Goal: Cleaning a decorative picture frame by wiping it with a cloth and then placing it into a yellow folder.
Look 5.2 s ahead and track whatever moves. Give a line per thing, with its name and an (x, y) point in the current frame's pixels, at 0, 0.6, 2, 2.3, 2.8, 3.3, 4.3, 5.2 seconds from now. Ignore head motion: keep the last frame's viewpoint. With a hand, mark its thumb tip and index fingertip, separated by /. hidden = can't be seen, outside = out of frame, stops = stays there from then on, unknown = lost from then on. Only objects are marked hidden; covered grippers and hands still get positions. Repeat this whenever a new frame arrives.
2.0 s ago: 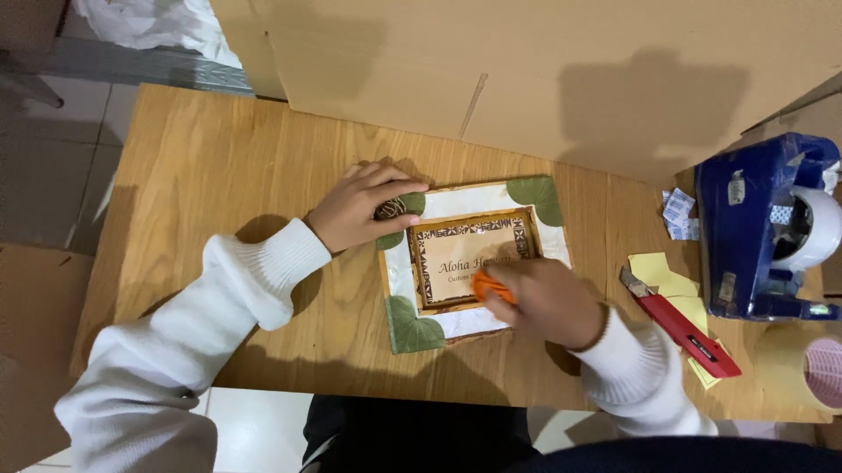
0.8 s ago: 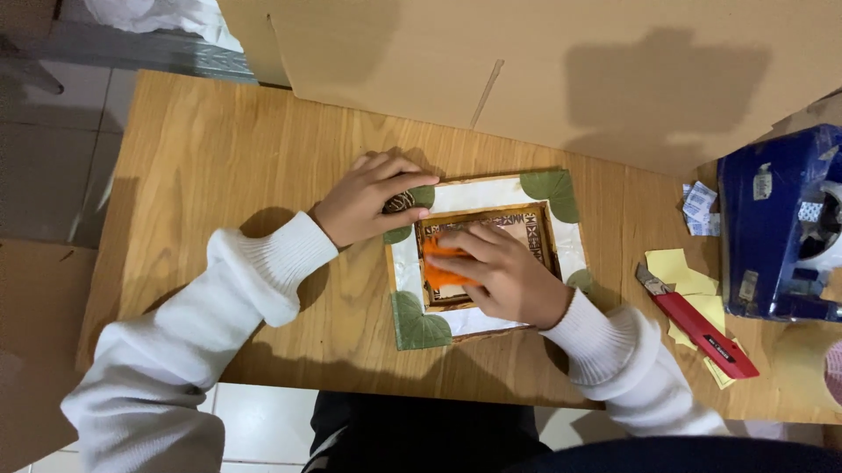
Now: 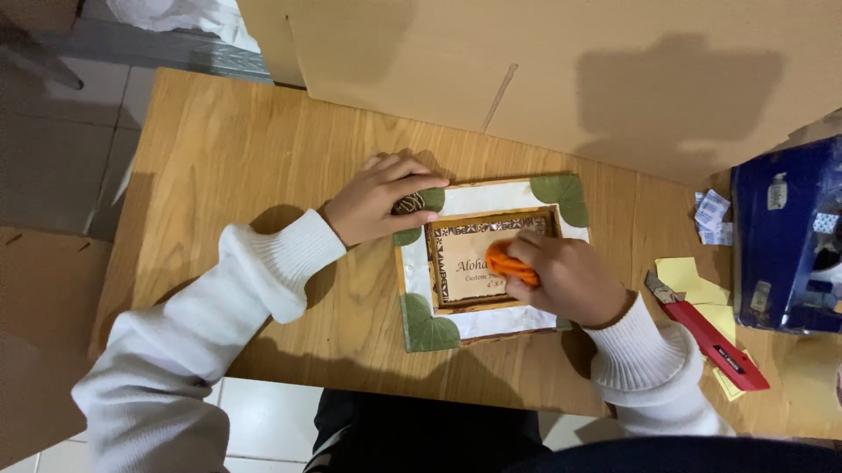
orange cloth: (509, 263) (526, 231) (535, 230) (535, 229) (477, 265) (485, 244) (544, 283) (460, 283)
right hand: (512, 272)/(509, 261) (528, 247)/(525, 219) (538, 240)/(544, 219) (536, 242)/(543, 218) (470, 279)/(463, 250) (484, 267)/(478, 225) (556, 279)/(551, 280) (472, 287)/(450, 272)

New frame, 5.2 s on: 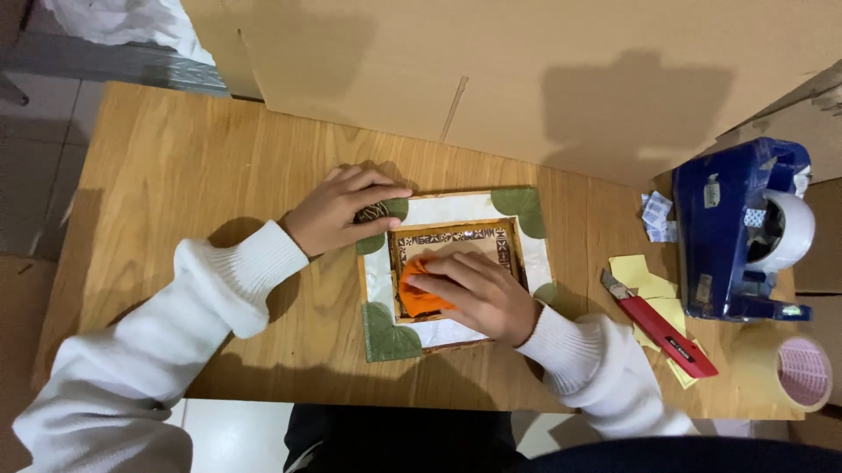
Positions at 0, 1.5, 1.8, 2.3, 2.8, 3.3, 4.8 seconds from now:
orange cloth: (422, 288) (411, 277) (443, 303) (468, 239) (476, 268) (426, 305) (502, 246)
right hand: (435, 291)/(411, 277) (444, 278)/(404, 277) (453, 301)/(444, 308) (481, 253)/(474, 245) (482, 285)/(472, 269) (434, 311)/(412, 295) (507, 249)/(505, 232)

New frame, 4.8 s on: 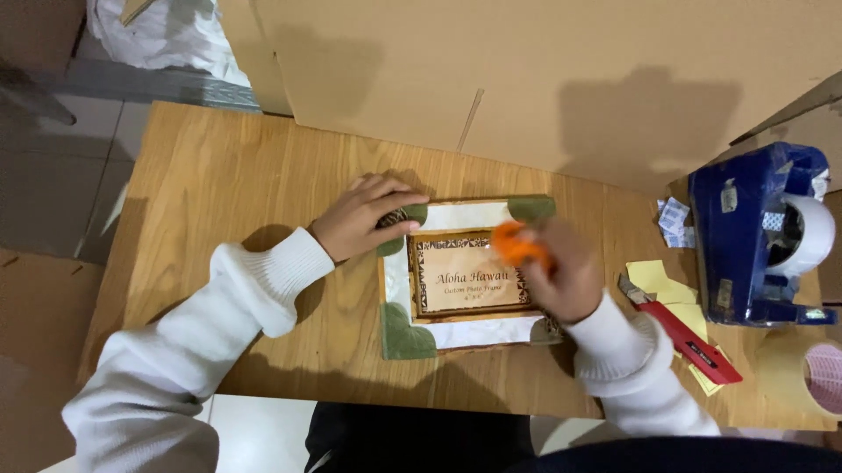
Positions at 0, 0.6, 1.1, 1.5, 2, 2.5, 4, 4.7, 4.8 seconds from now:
decorative picture frame with yellow back: (471, 276) (456, 274) (456, 277) (473, 279) (479, 214) (440, 243) (464, 322) (454, 306) (455, 296)
orange cloth: (518, 248) (547, 206) (537, 206) (590, 215) (616, 297) (466, 365) (442, 278) (479, 247) (500, 227)
left hand: (416, 225)/(426, 198) (450, 351)/(467, 299) (456, 363)/(470, 318) (459, 362)/(483, 324) (449, 289)/(461, 236) (372, 323)/(400, 231) (439, 310)/(441, 267) (430, 309)/(445, 257) (434, 301)/(449, 254)
right hand: (523, 252)/(522, 235) (551, 214)/(558, 195) (542, 206)/(547, 205) (571, 203)/(556, 194) (595, 271)/(613, 220) (463, 364)/(460, 359) (456, 309)/(430, 277) (493, 285)/(465, 240) (516, 247)/(495, 222)

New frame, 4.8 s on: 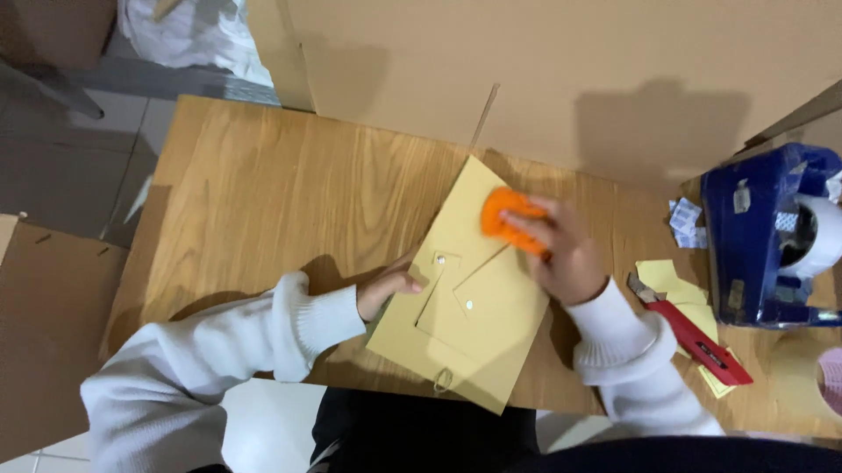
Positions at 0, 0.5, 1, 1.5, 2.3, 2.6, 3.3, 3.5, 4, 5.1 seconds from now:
orange cloth: (512, 219) (506, 223) (469, 257) (476, 291) (448, 268) (509, 210) (546, 197) (480, 254) (560, 202) (484, 274)
left hand: (445, 288)/(460, 245) (443, 283)/(455, 259) (464, 228)/(478, 247) (396, 226)/(414, 233) (402, 221)/(452, 228) (418, 223)/(457, 232) (427, 285)/(442, 236) (428, 281)/(441, 228) (423, 283)/(432, 229) (421, 266)/(425, 222)
right hand: (527, 240)/(506, 214) (522, 243)/(490, 220) (481, 283)/(455, 242) (506, 320)/(474, 282) (453, 295)/(434, 268) (508, 239)/(499, 200) (545, 216)/(545, 181) (476, 282)/(464, 258) (561, 212)/(570, 195) (489, 298)/(488, 250)

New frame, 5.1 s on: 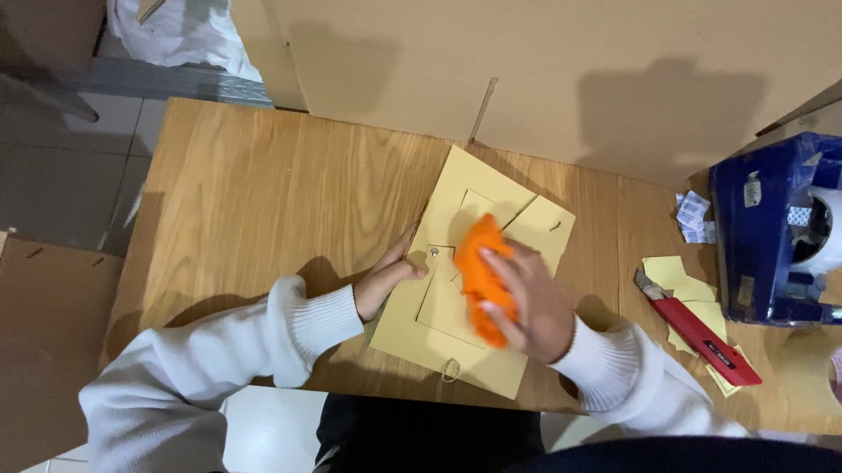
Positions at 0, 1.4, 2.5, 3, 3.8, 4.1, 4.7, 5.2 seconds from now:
decorative picture frame with yellow back: (472, 272) (472, 268) (463, 263) (460, 265) (453, 278) (450, 274) (435, 261) (434, 265)
orange cloth: (484, 276) (472, 297) (475, 329) (580, 248) (544, 227) (570, 242) (547, 243) (563, 225)
left hand: (420, 269)/(423, 222) (430, 240)/(432, 212) (416, 229)/(437, 217) (416, 226)/(432, 215) (417, 227)/(433, 224) (390, 226)/(405, 225) (394, 218)/(405, 174) (442, 286)/(454, 243)
right hand: (489, 301)/(488, 252) (468, 335)/(451, 315) (463, 379)/(448, 340) (598, 274)/(568, 234) (526, 212)/(529, 185) (539, 230)/(540, 216) (527, 224)/(535, 226) (562, 214)/(572, 199)

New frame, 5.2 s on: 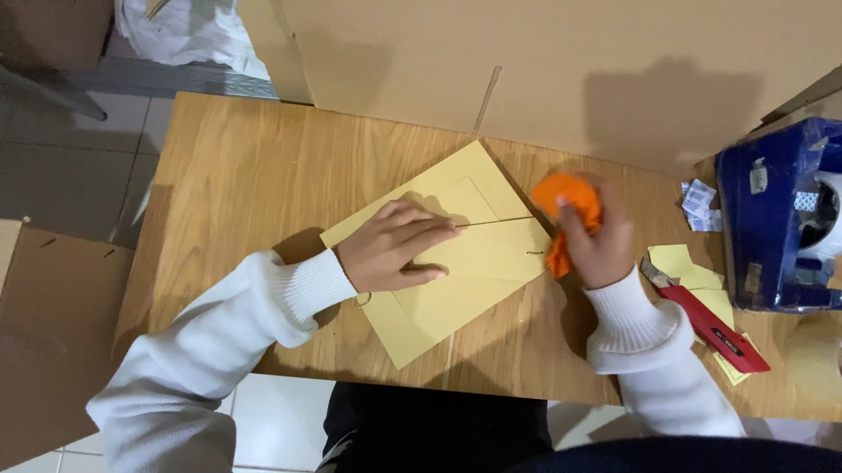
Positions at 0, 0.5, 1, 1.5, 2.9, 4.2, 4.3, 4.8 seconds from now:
decorative picture frame with yellow back: (438, 252) (440, 250) (438, 251) (441, 248) (442, 248) (442, 252) (442, 252) (434, 273)
orange cloth: (567, 213) (619, 185) (570, 238) (455, 308) (460, 293) (527, 201) (537, 197) (522, 234)
left hand: (446, 274)/(458, 231) (440, 272)/(439, 236) (448, 286)/(456, 222) (440, 276)/(455, 214) (440, 260)/(461, 215) (447, 276)/(467, 224) (446, 276)/(466, 225) (439, 306)/(462, 264)
right hand: (567, 201)/(576, 186) (644, 178)/(640, 157) (577, 222)/(571, 186) (476, 335)/(475, 337) (480, 302)/(459, 283) (514, 233)/(505, 190) (537, 215)/(529, 177) (481, 274)/(466, 234)

